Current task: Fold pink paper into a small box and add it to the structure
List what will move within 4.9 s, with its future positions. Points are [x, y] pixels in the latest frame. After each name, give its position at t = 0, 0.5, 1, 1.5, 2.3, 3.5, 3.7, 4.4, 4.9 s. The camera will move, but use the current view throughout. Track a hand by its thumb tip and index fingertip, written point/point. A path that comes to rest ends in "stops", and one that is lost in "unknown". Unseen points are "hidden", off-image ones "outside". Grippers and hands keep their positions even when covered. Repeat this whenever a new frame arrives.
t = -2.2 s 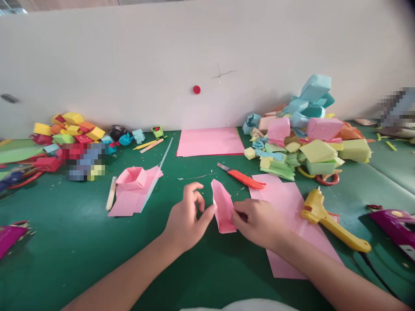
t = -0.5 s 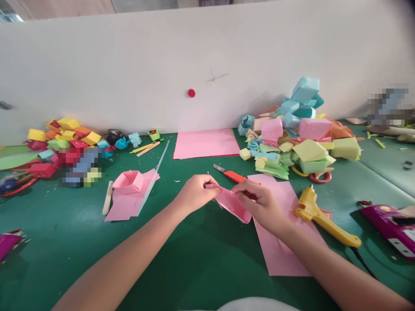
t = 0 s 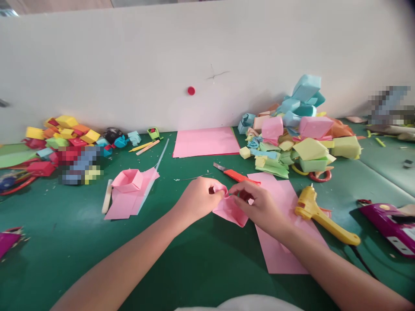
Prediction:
left hand: [223, 192]/[224, 201] [219, 195]/[225, 194] [224, 195]/[231, 181] [225, 200]/[227, 178] [230, 199]/[228, 200] [233, 202]/[233, 206] [230, 202]/[230, 208] [227, 206]/[223, 204] [229, 199]/[236, 202]
right hand: [235, 197]/[230, 197] [236, 196]/[229, 197] [239, 193]/[235, 194] [239, 199]/[231, 198] [241, 207]/[240, 209] [242, 199]/[249, 204] [241, 200]/[249, 205] [244, 208]/[237, 209] [244, 201]/[239, 201]

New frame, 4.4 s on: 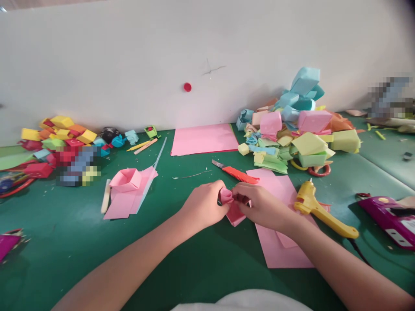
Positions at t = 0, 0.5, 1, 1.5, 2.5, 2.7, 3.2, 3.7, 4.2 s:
left hand: [226, 203]/[221, 201] [227, 196]/[234, 199] [228, 201]/[236, 204] [225, 198]/[226, 200] [227, 201]/[225, 205] [227, 204]/[227, 206] [225, 199]/[229, 200] [229, 194]/[225, 196] [230, 197]/[226, 191]
right hand: [242, 204]/[235, 206] [243, 198]/[237, 198] [243, 202]/[238, 203] [241, 202]/[239, 201] [244, 201]/[239, 199] [237, 199]/[238, 193] [237, 196]/[233, 185] [235, 194]/[233, 181] [232, 195]/[229, 192]

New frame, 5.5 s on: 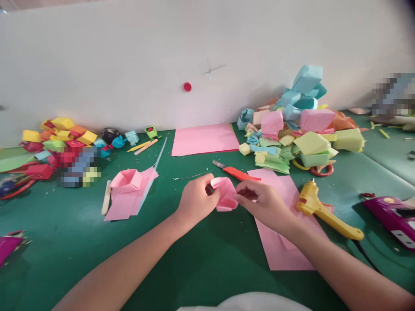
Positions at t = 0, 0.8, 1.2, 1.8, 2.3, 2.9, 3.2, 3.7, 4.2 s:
small pink origami paper box: [225, 195] [228, 199] [229, 200] [229, 201] [229, 207] [231, 201] [227, 197] [229, 198] [230, 203]
left hand: [219, 189]/[209, 194] [221, 192]/[219, 199] [223, 196]/[221, 200] [223, 195]/[225, 197] [228, 198]/[230, 201] [225, 197]/[232, 192] [220, 195]/[226, 189] [223, 198]/[228, 192] [225, 195]/[223, 200]
right hand: [236, 195]/[236, 194] [237, 194]/[231, 194] [239, 192]/[228, 196] [235, 195]/[232, 199] [236, 199]/[229, 193] [238, 196]/[232, 188] [237, 195]/[230, 193] [238, 195]/[227, 194] [238, 197]/[231, 187]

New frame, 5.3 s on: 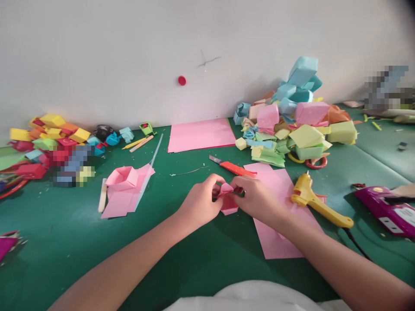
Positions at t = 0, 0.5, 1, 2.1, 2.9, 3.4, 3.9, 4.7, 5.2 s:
small pink origami paper box: [228, 200] [228, 201] [227, 202] [227, 203] [226, 206] [226, 206] [225, 207] stops
left hand: [221, 197]/[225, 188] [223, 196]/[226, 194] [223, 198]/[219, 198] [220, 198]/[222, 199] [215, 197]/[221, 201] [216, 196]/[222, 202] [217, 196]/[218, 205] [218, 201]/[222, 202] [214, 203]/[221, 206]
right hand: [233, 194]/[234, 196] [239, 197]/[239, 199] [239, 196]/[244, 200] [237, 196]/[238, 202] [230, 198]/[228, 198] [231, 195]/[235, 203] [230, 198]/[228, 203] [238, 202]/[228, 206] [236, 202]/[232, 207]

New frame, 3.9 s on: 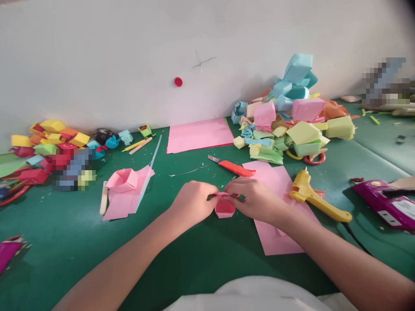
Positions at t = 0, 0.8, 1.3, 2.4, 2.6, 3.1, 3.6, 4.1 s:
small pink origami paper box: [224, 206] [224, 205] [224, 208] [224, 201] [227, 211] [227, 221] [225, 213] [227, 212]
left hand: [216, 195]/[217, 204] [217, 200]/[221, 200] [213, 202]/[220, 204] [216, 187]/[225, 191] [221, 195]/[234, 195] [226, 202]/[237, 199] [216, 192]/[232, 196] [211, 197]/[216, 209]
right hand: [228, 196]/[227, 202] [237, 201]/[227, 205] [235, 200]/[231, 206] [223, 196]/[217, 195] [225, 206]/[223, 201] [226, 214]/[220, 209] [228, 208]/[214, 204] [232, 205]/[214, 210]

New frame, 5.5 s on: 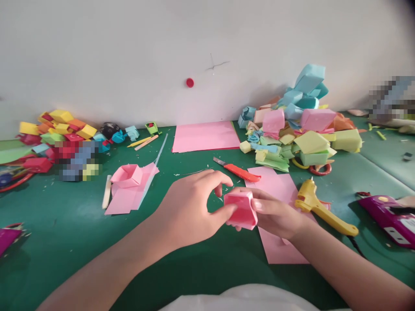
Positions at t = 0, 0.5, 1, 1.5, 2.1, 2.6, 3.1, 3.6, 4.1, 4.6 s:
small pink origami paper box: [241, 210] [255, 212] [252, 212] [247, 213] [248, 207] [239, 192] [180, 189] [104, 205] [120, 201] [120, 201]
left hand: [227, 204]/[230, 191] [243, 216]/[252, 211] [241, 216]/[246, 225] [236, 213]/[236, 224] [232, 204]/[233, 217] [234, 208]/[233, 180] [174, 199]/[163, 180] [116, 209]/[90, 202] [120, 209]/[105, 196] [159, 234]/[169, 229]
right hand: [251, 204]/[230, 204] [272, 219]/[241, 198] [266, 220]/[241, 200] [258, 221]/[237, 200] [259, 213]/[239, 196] [247, 206]/[238, 181] [238, 219]/[223, 197] [280, 234]/[267, 203] [277, 230]/[264, 206] [281, 227]/[268, 211]

